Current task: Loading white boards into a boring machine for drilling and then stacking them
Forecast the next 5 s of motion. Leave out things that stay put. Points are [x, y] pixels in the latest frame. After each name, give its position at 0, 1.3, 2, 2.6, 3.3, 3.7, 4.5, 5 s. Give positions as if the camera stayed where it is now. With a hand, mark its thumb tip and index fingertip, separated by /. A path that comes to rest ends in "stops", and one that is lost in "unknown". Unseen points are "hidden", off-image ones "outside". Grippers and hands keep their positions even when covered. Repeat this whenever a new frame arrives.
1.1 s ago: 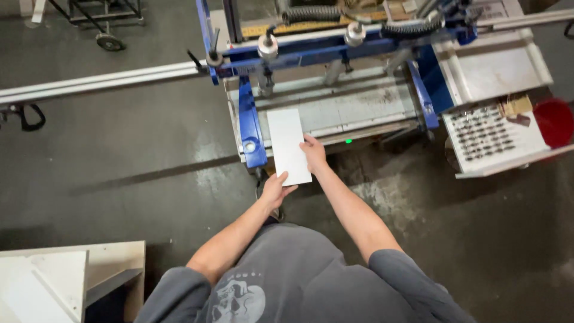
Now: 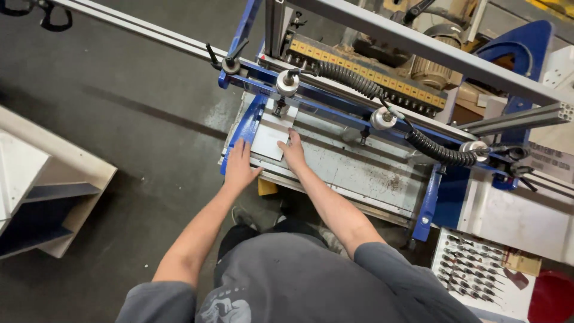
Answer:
small white rectangular board: [274, 131] [272, 128] [273, 126] [273, 126] [273, 126] [274, 127] [281, 142] [273, 186]
left hand: [262, 169]/[249, 142] [262, 154]/[249, 126] [262, 153]/[249, 126] [262, 154]/[250, 126] [263, 154]/[250, 127] [262, 153]/[250, 126] [275, 151]/[263, 147] [267, 197]/[267, 184]
right hand: [277, 140]/[290, 128] [267, 143]/[284, 127] [266, 142]/[283, 126] [265, 142]/[283, 125] [266, 143]/[285, 125] [265, 158]/[283, 128] [276, 156]/[295, 146] [305, 197]/[295, 192]

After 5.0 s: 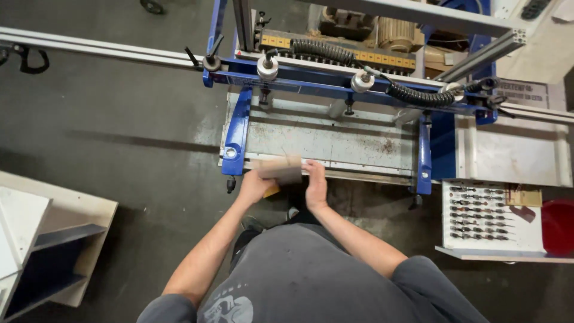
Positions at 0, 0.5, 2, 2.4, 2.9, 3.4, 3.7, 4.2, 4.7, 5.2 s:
small white rectangular board: [281, 168] [277, 158] [263, 118] stops
left hand: [277, 181]/[274, 170] [254, 172]/[261, 176] [259, 146]/[250, 124] stops
right hand: [314, 168]/[303, 166] [283, 163]/[290, 154] [263, 151]/[272, 118] [267, 149]/[271, 117] stops

